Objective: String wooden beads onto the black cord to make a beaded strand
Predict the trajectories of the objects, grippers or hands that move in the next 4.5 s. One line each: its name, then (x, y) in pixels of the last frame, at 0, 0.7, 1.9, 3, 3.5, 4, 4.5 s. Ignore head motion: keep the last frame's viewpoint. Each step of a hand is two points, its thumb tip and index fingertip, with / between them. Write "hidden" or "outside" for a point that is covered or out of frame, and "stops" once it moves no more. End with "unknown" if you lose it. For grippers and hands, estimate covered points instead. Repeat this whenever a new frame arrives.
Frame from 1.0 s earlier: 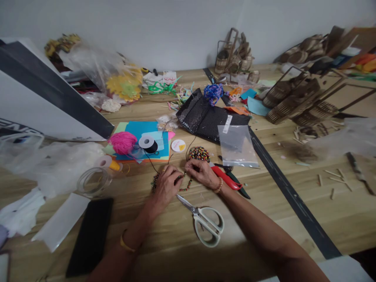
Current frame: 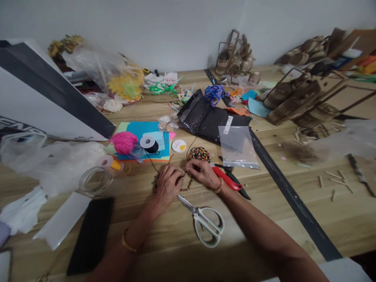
wooden bead strand: (188, 187) (187, 187) (181, 189) (171, 182) stops
left hand: (182, 176)/(184, 177) (180, 178)/(188, 174) (185, 179)/(183, 181) (171, 177)/(172, 179) (173, 182)/(172, 183) stops
right hand: (187, 169)/(187, 172) (185, 170)/(186, 173) (183, 167)/(184, 169) (185, 165)/(187, 167) (181, 171)/(185, 173) (180, 174)/(184, 176) (180, 176)/(183, 178)

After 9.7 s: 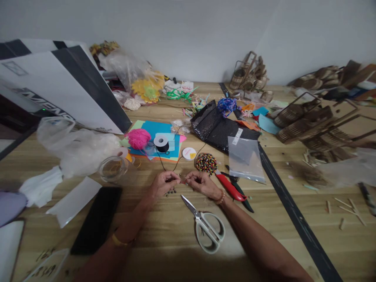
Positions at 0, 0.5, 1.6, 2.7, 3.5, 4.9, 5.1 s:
wooden bead strand: (181, 183) (181, 182) (174, 184) (173, 183) (174, 183) stops
left hand: (181, 182)/(179, 182) (181, 182)/(179, 182) (179, 176)/(177, 177) (177, 172)/(173, 172) (177, 172)/(174, 173) (179, 172)/(176, 173) (179, 169)/(177, 171)
right hand: (185, 181)/(186, 184) (184, 183)/(185, 184) (183, 185)/(183, 187) (180, 187)/(178, 186) (185, 175)/(185, 179) (202, 166)/(204, 172) (204, 168)/(206, 173)

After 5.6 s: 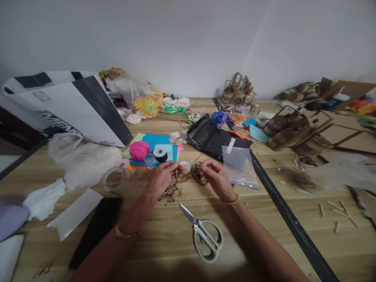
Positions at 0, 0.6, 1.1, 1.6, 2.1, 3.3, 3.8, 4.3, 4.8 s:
left hand: (180, 165)/(179, 166) (190, 169)/(192, 167) (186, 166)/(184, 167) (186, 172)/(186, 172) (189, 177)/(187, 175) (179, 158)/(176, 160) (179, 164)/(177, 165) (183, 161)/(180, 162) (188, 158)/(185, 159)
right hand: (203, 168)/(203, 170) (184, 179)/(185, 177) (185, 178)/(187, 183) (189, 175)/(187, 181) (188, 176)/(187, 184) (199, 168)/(197, 162) (200, 167)/(199, 168) (200, 168)/(199, 171) (197, 170)/(197, 170)

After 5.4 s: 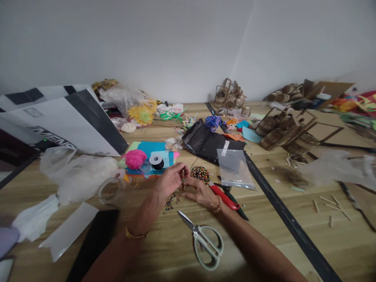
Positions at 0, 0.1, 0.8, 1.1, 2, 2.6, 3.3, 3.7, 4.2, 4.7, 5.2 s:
wooden bead strand: (183, 182) (183, 180) (183, 188) (182, 186) (186, 190) (189, 195) (188, 191) (192, 187) (185, 198) (186, 195) (185, 191)
left hand: (186, 164)/(183, 166) (185, 164)/(182, 165) (177, 166)/(174, 166) (186, 169)/(184, 171) (185, 165)/(182, 167) (182, 167)/(180, 168) (183, 168)/(180, 169) (182, 177)/(178, 176) (188, 191)/(186, 192) (192, 191)/(189, 185) (193, 190)/(190, 188)
right hand: (181, 194)/(181, 190) (182, 192)/(181, 191) (186, 196)/(188, 199) (185, 194)/(184, 191) (185, 185)/(187, 192) (187, 188)/(189, 194) (189, 182)/(186, 191) (190, 180)/(192, 189) (185, 189)/(189, 196) (188, 184)/(182, 187) (187, 182)/(182, 185)

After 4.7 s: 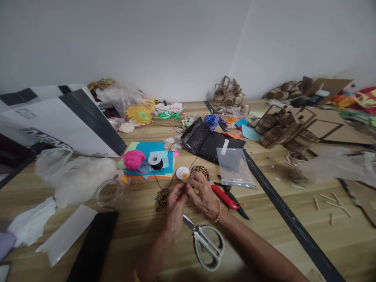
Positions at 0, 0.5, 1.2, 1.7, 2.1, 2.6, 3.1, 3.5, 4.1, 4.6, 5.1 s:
wooden bead strand: (186, 196) (184, 192) (183, 193) (182, 193) (182, 190) (179, 193) (179, 192) (181, 195) stops
left hand: (192, 191)/(189, 185) (193, 190)/(190, 188) (186, 185)/(186, 187) (188, 184)/(187, 187) (182, 183)/(181, 186) (183, 183)/(182, 187) (182, 183)/(181, 187) (186, 186)/(185, 189) (183, 185)/(180, 186) (184, 186)/(182, 187) (185, 188)/(183, 189)
right hand: (188, 185)/(182, 187) (187, 183)/(181, 185) (188, 180)/(184, 184) (188, 180)/(185, 184) (189, 180)/(183, 180) (187, 183)/(184, 180) (189, 183)/(183, 184) (189, 187)/(182, 186) (191, 178)/(188, 177) (186, 183)/(185, 183) (187, 182)/(188, 184)

